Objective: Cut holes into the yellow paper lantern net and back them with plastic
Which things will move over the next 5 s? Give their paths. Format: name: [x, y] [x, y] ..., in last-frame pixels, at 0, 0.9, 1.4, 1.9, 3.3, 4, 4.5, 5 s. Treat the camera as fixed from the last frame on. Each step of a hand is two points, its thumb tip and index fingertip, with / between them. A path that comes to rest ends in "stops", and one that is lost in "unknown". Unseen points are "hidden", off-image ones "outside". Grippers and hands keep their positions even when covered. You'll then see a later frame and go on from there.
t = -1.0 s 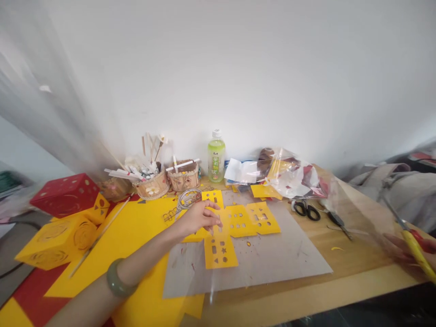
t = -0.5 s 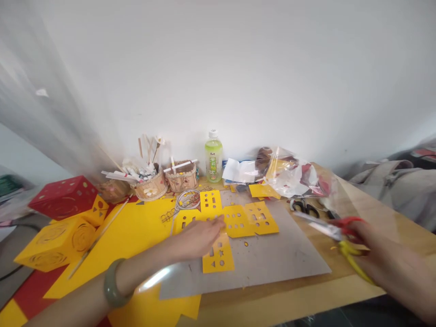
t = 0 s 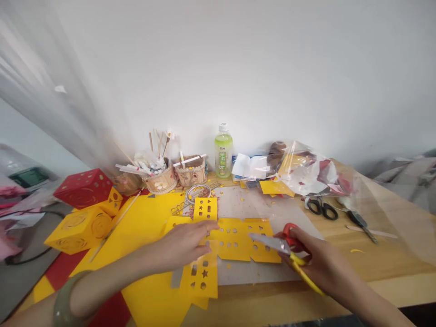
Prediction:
scissors with red and yellow handles: hidden [323, 247] [308, 279] hidden [332, 237] [310, 220] stops
clear plastic piece: [221, 236] [250, 231] [253, 234] [256, 238] [246, 222] [257, 239] [250, 240] [225, 238]
left hand: [211, 245]/[220, 231] [242, 238]/[241, 236] [245, 237]/[245, 236] [255, 243]/[255, 243] [240, 217]/[241, 213] [244, 239]/[245, 236] [220, 239]/[226, 236] [211, 242]/[214, 233]

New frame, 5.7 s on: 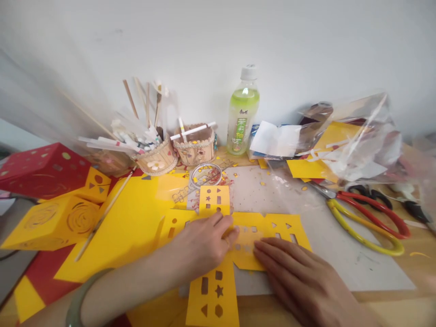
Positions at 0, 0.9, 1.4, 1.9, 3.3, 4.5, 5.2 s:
yellow paper lantern net with cut holes: [233, 243] [232, 243] [233, 242] [232, 243] [240, 248] [244, 253] [245, 252]
clear plastic piece: [248, 239] [247, 239] [247, 239] [247, 239] [259, 237] [298, 257] [306, 263]
left hand: [228, 239]/[236, 230] [224, 234]/[233, 228] [225, 233]/[234, 228] [229, 231]/[227, 231] [243, 241]/[251, 233] [272, 262]/[279, 254] [273, 267]/[298, 270]
right hand: [275, 269]/[256, 251] [277, 275]/[260, 255] [279, 273]/[260, 255] [278, 272]/[260, 255] [337, 264]/[312, 250] [311, 257]/[307, 248] [323, 266]/[314, 256]

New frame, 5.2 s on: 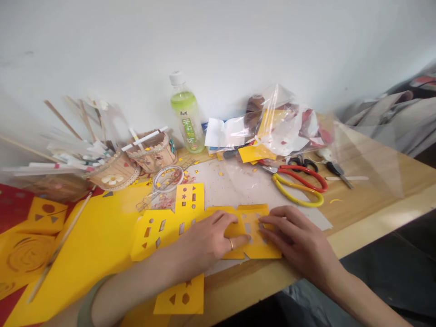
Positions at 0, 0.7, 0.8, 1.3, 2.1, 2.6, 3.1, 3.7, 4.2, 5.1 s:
yellow paper lantern net with cut holes: [205, 236] [206, 236] [205, 236] [206, 236] [201, 227] [200, 226] [183, 216] stops
clear plastic piece: [254, 230] [254, 229] [253, 228] [255, 228] [244, 212] [237, 210] [210, 192] [186, 183] [189, 188] [190, 191]
left hand: [230, 241]/[251, 237] [230, 239]/[248, 234] [230, 239]/[249, 233] [234, 244]/[248, 234] [222, 222]/[240, 215] [223, 221]/[236, 208] [212, 205]/[217, 190] [193, 183]/[204, 188] [199, 189]/[207, 196] [202, 188]/[209, 200]
right hand: [265, 228]/[259, 222] [277, 245]/[265, 239] [277, 245]/[265, 239] [277, 249]/[264, 240] [258, 224]/[249, 225] [250, 220]/[237, 215] [218, 193]/[211, 193] [180, 175]/[184, 185] [184, 180]/[185, 190] [188, 185]/[181, 194]

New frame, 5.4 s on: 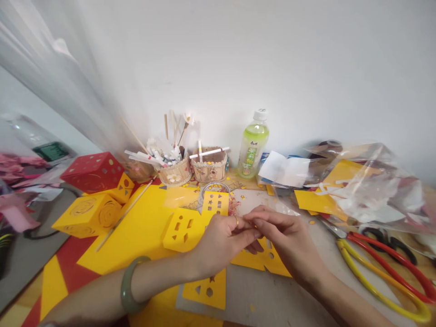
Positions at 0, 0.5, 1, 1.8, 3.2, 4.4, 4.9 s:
clear plastic piece: [250, 226] [250, 226] [249, 222] [252, 218] [249, 216] [223, 185] [230, 192]
thin clear protective film: hidden hidden hidden hidden [257, 216] [289, 191] [307, 176]
left hand: [264, 229]/[265, 240] [264, 229]/[263, 241] [256, 224]/[262, 236] [242, 217]/[256, 205] [251, 208]/[260, 212] [223, 178]/[220, 178] [230, 185]/[226, 185]
right hand: [251, 219]/[242, 225] [251, 218]/[241, 223] [256, 219]/[246, 212] [257, 219]/[251, 223] [259, 221]/[261, 231] [311, 189]/[306, 193] unknown

